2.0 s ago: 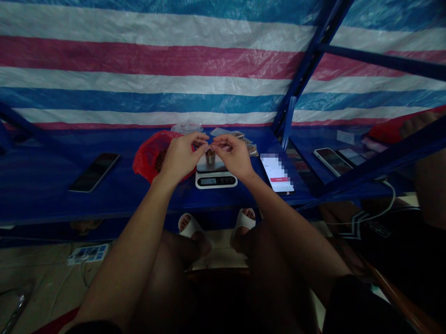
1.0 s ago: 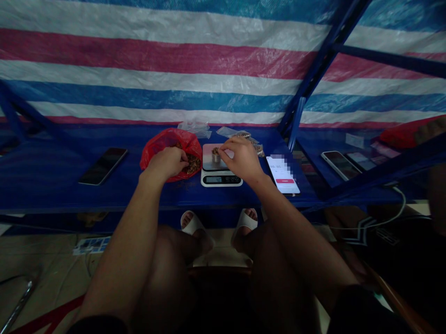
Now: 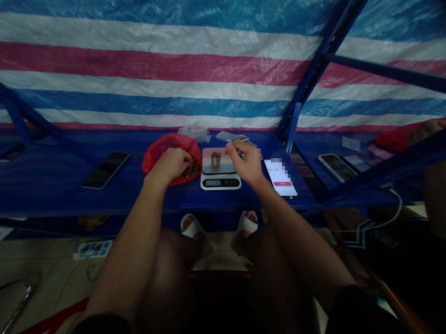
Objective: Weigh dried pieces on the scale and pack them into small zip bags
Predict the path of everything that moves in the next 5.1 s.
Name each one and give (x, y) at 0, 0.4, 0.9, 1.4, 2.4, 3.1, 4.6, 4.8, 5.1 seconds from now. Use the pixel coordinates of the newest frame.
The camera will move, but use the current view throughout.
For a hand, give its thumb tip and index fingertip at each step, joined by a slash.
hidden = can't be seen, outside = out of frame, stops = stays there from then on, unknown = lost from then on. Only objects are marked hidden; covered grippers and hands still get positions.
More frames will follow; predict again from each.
small clear zip bag: (226, 135) (226, 135) (226, 135) (226, 135) (226, 135) (226, 135) (225, 130) (221, 118) (216, 109)
left hand: (188, 163)/(194, 165) (186, 158)/(190, 160) (211, 142)/(213, 142) (216, 142)/(219, 141) (178, 163)/(177, 165) (178, 163)/(182, 160) (222, 131)/(221, 127) (218, 121)/(217, 114) (209, 110)/(205, 108)
right hand: (225, 143)/(228, 159) (225, 143)/(225, 158) (212, 151)/(211, 135) (212, 147)/(211, 140) (183, 166)/(174, 167) (218, 159)/(217, 144) (220, 161)/(219, 149) stops

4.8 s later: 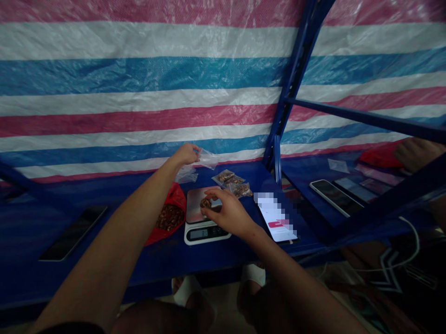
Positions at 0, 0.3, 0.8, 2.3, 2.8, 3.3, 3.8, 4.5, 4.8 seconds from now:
small measuring cup: (206, 204) (206, 207) (201, 210) (197, 211) (205, 206) hidden hidden hidden (201, 215)
small clear zip bag: (206, 159) (196, 156) (186, 186) (190, 195) (179, 192) (186, 190) (186, 195) (181, 210) (182, 208)
left hand: (202, 162)/(202, 155) (189, 157)/(186, 155) (173, 192)/(177, 188) (178, 198)/(182, 199) (173, 198)/(176, 195) (182, 198)/(185, 197) (177, 205)/(181, 185) (191, 215)/(188, 194) (190, 214)/(187, 196)
right hand: (204, 210)/(201, 196) (203, 212)/(202, 197) (197, 216)/(196, 198) (193, 218)/(187, 199) (202, 212)/(197, 197) (185, 198)/(184, 201) (194, 200)/(197, 207) (192, 207)/(193, 213) (203, 196)/(202, 194)

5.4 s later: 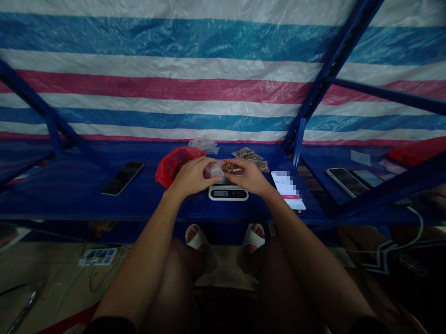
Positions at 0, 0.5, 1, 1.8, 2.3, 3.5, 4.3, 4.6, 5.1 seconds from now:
small measuring cup: (231, 168) (233, 172) (230, 171) (228, 159) (233, 162) (232, 172) stops
small clear zip bag: (215, 170) (216, 172) (217, 172) (217, 161) (218, 166) (224, 141) (228, 148) (229, 147) (238, 146)
left hand: (221, 179)/(217, 162) (225, 179)/(223, 164) (227, 178)/(224, 166) (226, 163)/(222, 161) (227, 170)/(224, 160) (230, 145)/(231, 140) (230, 146)/(232, 141) (232, 151)/(233, 135) (239, 144)/(242, 140)
right hand: (225, 176)/(222, 164) (223, 179)/(220, 167) (226, 176)/(219, 169) (218, 158)/(221, 151) (222, 168)/(222, 151) (232, 175)/(223, 161) (234, 173)/(229, 163) stops

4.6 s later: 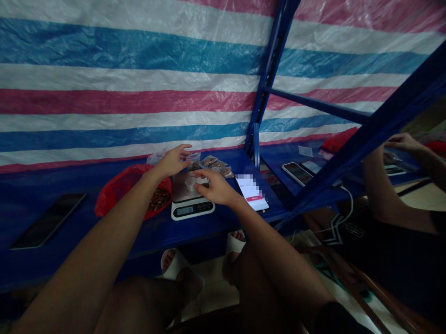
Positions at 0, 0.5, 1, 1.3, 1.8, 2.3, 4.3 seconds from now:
small clear zip bag: (192, 159) (200, 157) (199, 167) stops
red plastic bag of dried pieces: (132, 192) (132, 192) (132, 192) (132, 192) (132, 192) (132, 192) (119, 193)
left hand: (192, 164)/(192, 147) (197, 155)/(201, 151) (168, 151)/(168, 150) (154, 198)/(156, 196) (152, 198)/(160, 196) (156, 201)/(161, 200) unknown
right hand: (195, 185)/(189, 177) (197, 186)/(190, 178) (205, 184)/(195, 176) (209, 191)/(201, 178) (209, 203)/(210, 193) (201, 185)/(208, 186) (142, 196)/(143, 192)

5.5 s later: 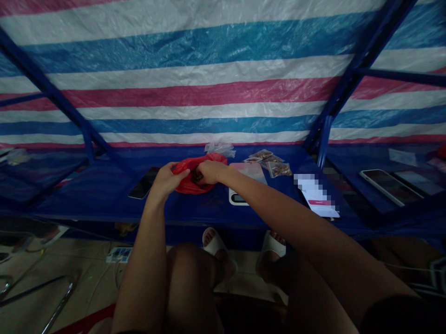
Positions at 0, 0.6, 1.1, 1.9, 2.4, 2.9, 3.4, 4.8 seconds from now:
left hand: (189, 173)/(185, 166) (182, 177)/(182, 165) (188, 163)/(194, 159) (201, 172)/(206, 168) (218, 172)/(224, 170) (219, 173)/(225, 171) (220, 173)/(226, 172) (206, 185)/(206, 181)
right hand: (201, 182)/(201, 178) (201, 181)/(193, 180) (201, 175)/(196, 176) (214, 166)/(210, 167) (250, 172)/(249, 173) (249, 173)/(249, 171) (250, 172)/(249, 171) (241, 165)/(236, 166)

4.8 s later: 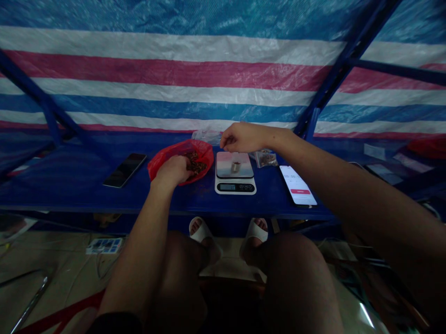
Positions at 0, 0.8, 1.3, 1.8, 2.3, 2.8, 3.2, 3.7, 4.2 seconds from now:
left hand: (191, 174)/(191, 170) (197, 159)/(199, 161) (236, 154)/(241, 157) (241, 158)/(243, 160) (244, 152)/(247, 150) (243, 154)/(245, 152) stops
right hand: (227, 153)/(222, 153) (235, 146)/(236, 148) (247, 150)/(246, 152) (243, 154)/(242, 155) (244, 156)/(243, 154) (242, 156)/(241, 153) (243, 155)/(242, 153) (243, 155)/(242, 154) (248, 152)/(246, 151)

